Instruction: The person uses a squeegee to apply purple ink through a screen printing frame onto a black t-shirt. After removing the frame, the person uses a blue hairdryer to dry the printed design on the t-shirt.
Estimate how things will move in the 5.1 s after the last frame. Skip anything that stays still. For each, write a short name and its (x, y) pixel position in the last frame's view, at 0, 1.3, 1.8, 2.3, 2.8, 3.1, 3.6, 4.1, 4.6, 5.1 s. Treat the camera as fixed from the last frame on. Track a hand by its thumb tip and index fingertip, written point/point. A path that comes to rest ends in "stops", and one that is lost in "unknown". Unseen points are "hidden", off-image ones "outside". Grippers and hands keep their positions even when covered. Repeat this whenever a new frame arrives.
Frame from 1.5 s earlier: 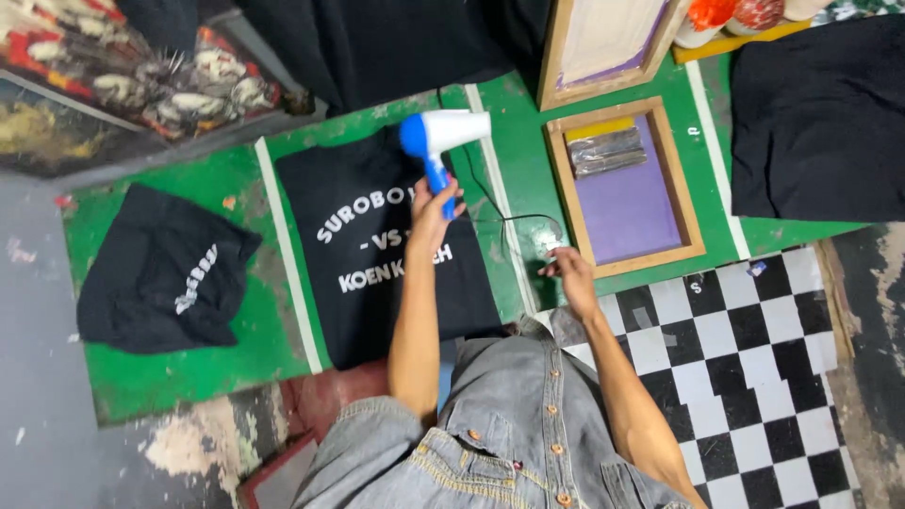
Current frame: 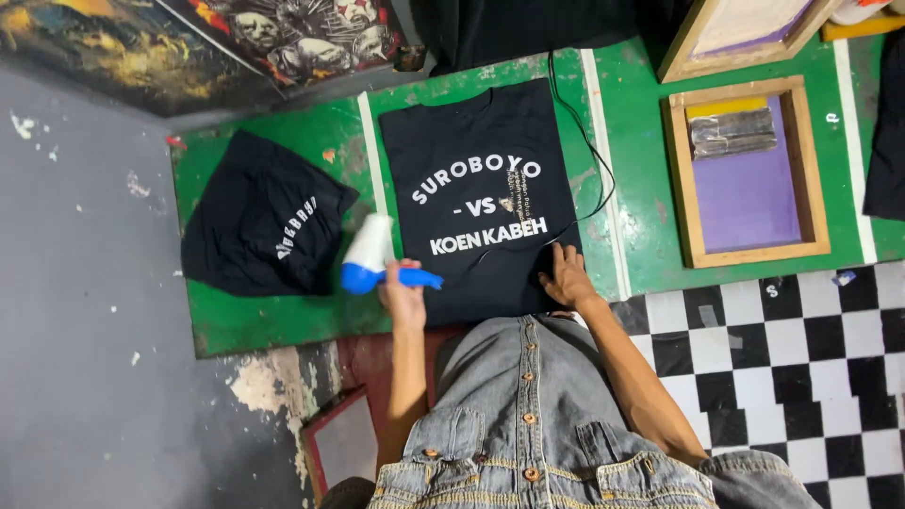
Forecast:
blue and white hairdryer: (371, 269) (463, 234) (354, 214) (523, 242) (354, 207) (512, 246) (368, 240) (416, 231) (424, 223) (414, 202)
left hand: (395, 260)/(397, 264) (470, 262)/(459, 262) (394, 229)/(386, 227) (517, 268)/(503, 272) (383, 215)/(384, 225) (514, 275)/(503, 278) (394, 253)/(392, 257) (436, 256)/(431, 253) (445, 245)/(442, 244) (433, 220)/(431, 223)
right hand: (539, 277)/(554, 245) (451, 229)/(449, 192) (507, 196)/(524, 166) (458, 223)/(454, 185) (509, 200)/(518, 166) (456, 249)/(442, 215) (516, 227)/(525, 188) (515, 249)/(520, 212) (512, 255)/(517, 215) (518, 249)/(536, 205)

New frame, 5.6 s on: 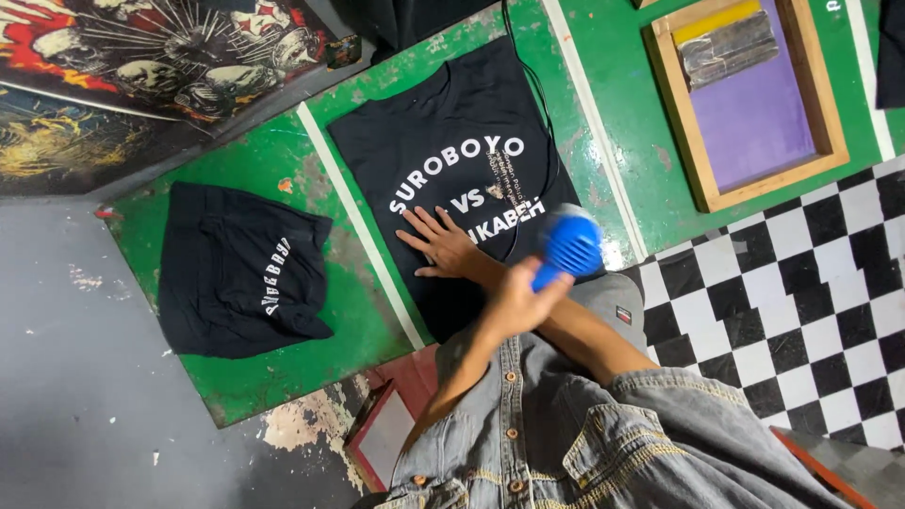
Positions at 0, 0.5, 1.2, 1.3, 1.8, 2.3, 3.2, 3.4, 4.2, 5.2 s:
blue and white hairdryer: (568, 245) (332, 237) (521, 224) (463, 215) (358, 231) (488, 215) (543, 244) (476, 230) (542, 267) (527, 261)
left hand: (573, 280)/(559, 289) (362, 248)/(357, 249) (528, 256)/(521, 255) (481, 240)/(474, 241) (385, 241)/(385, 244) (498, 242)/(492, 251) (545, 278)/(532, 272) (490, 254)/(481, 261) (546, 296)/(532, 297) (531, 288)/(520, 288)
right hand: (416, 275)/(395, 232) (499, 202)/(505, 162) (466, 207)/(473, 162) (476, 205)/(483, 160) (472, 193)/(486, 148) (445, 206)/(449, 162) (437, 252)/(426, 211) (462, 237)/(453, 198) (516, 260)/(501, 233) (531, 255)/(531, 207)

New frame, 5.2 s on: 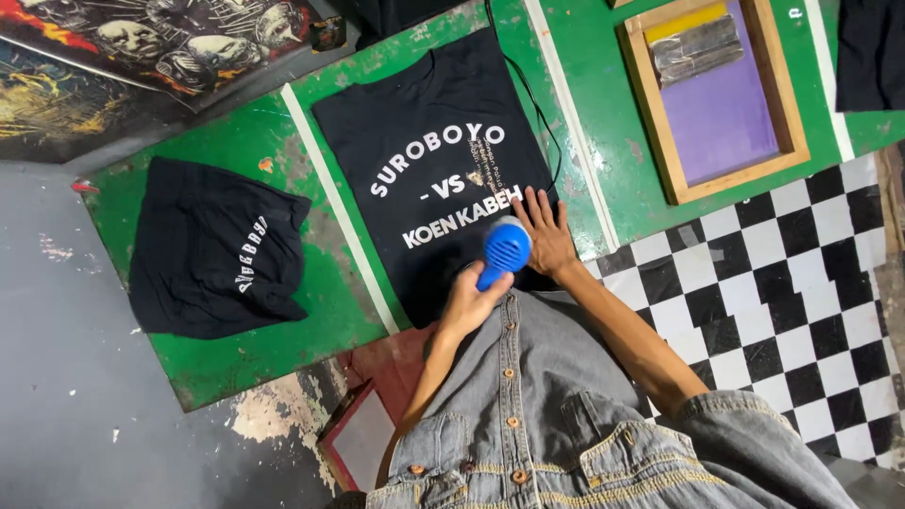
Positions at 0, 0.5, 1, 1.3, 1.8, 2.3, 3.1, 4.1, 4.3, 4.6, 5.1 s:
blue and white hairdryer: (505, 249) (306, 288) (551, 267) (384, 243) (435, 217) (443, 215) (455, 211) (420, 218) (313, 230) (397, 186) (332, 220)
left hand: (508, 275)/(498, 275) (339, 282)/(332, 288) (540, 292)/(532, 283) (411, 260)/(405, 260) (457, 243)/(448, 240) (457, 244)/(448, 247) (466, 238)/(460, 243) (433, 240)/(427, 246) (346, 234)/(344, 239) (430, 210)/(426, 217) (359, 233)/(359, 238)
right hand: (511, 247)/(512, 199) (423, 282)/(410, 247) (499, 245)/(498, 210) (528, 228)/(534, 193) (434, 231)/(439, 193) (427, 213)/(427, 165) (428, 164)/(435, 122) (403, 133)/(413, 97) (405, 137)/(412, 100) (391, 222)/(384, 184) (479, 185)/(483, 149)

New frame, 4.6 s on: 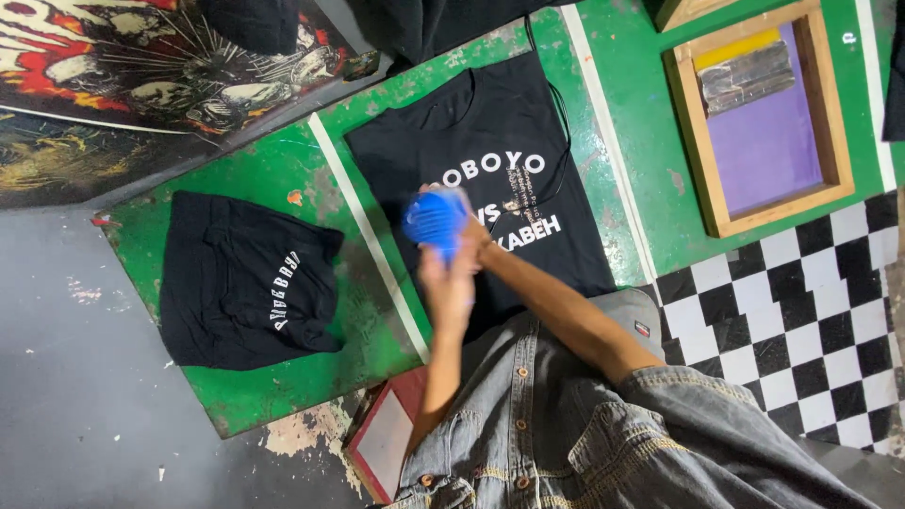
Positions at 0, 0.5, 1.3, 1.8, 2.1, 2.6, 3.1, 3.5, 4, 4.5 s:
blue and white hairdryer: (437, 222) (368, 255) (542, 254) (400, 269) (606, 285) (324, 290) (598, 293) (388, 257) (526, 262) (467, 259)
left hand: (472, 248)/(467, 253) (396, 268)/(395, 271) (561, 295)/(539, 283) (439, 285)/(432, 285) (601, 317)/(589, 314) (361, 287)/(353, 292) (591, 326)/(580, 310) (418, 274)/(412, 273) (540, 296)/(533, 296) (488, 289)/(482, 289)
right hand: (421, 244)/(415, 205) (513, 206)/(518, 168) (470, 304)/(454, 268) (525, 285)/(519, 237) (477, 301)/(465, 258) (550, 274)/(552, 232) (474, 302)/(457, 269) (527, 288)/(518, 246) (512, 287)/(503, 248) (508, 299)/(495, 256)

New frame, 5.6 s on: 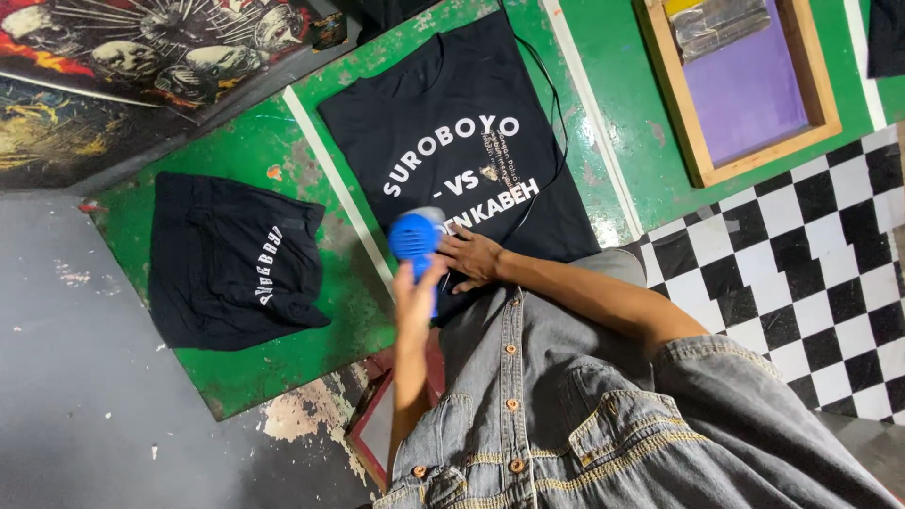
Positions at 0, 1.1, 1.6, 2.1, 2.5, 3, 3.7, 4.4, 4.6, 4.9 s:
blue and white hairdryer: (416, 239) (337, 245) (521, 199) (335, 233) (431, 196) (324, 225) (488, 162) (391, 191) (494, 182) (309, 221)
left hand: (441, 260)/(436, 259) (372, 253)/(367, 258) (509, 230)/(501, 242) (366, 242)/(370, 252) (452, 217)/(451, 228) (356, 231)/(359, 244) (499, 187)/(494, 200) (413, 206)/(418, 220) (500, 202)/(497, 219) (345, 227)/(351, 239)
right hand: (451, 296)/(448, 262) (532, 229)/(540, 179) (468, 219)/(440, 176) (481, 218)/(485, 170) (422, 224)/(417, 173) (427, 196)/(427, 154) (421, 199)/(412, 161) (467, 187)/(472, 138) (434, 201)/(429, 154) (475, 179)/(484, 133)

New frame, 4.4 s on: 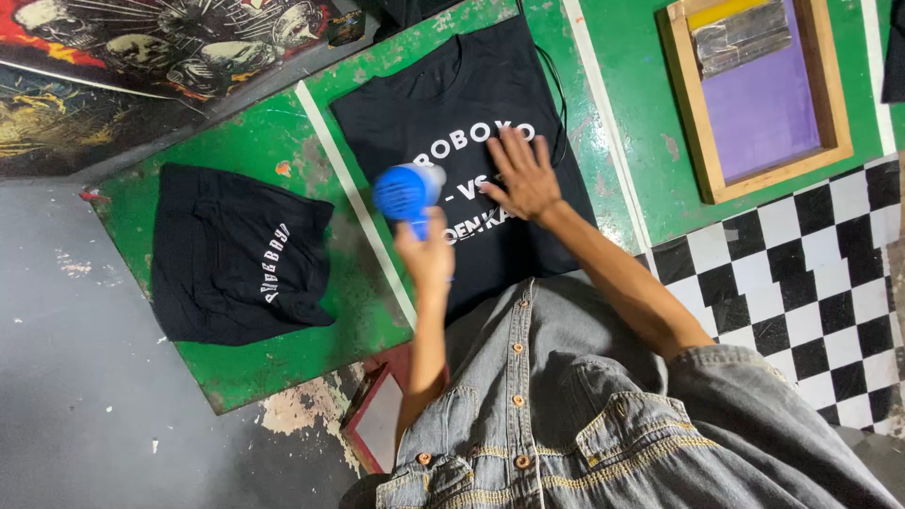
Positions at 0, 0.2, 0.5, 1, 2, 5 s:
blue and white hairdryer: (407, 194) (514, 190) (322, 220) (430, 210) (455, 206) (404, 260)
left hand: (430, 210)/(433, 224) (519, 211)/(515, 228) (358, 227)/(364, 241) (451, 230)/(451, 237) (470, 227)/(470, 242) (421, 273)/(421, 293)
right hand: (482, 192)/(489, 141) (447, 203)/(444, 155) (490, 183)/(502, 137) (494, 224)/(491, 182) (528, 222)/(536, 183) (484, 261)/(472, 213)

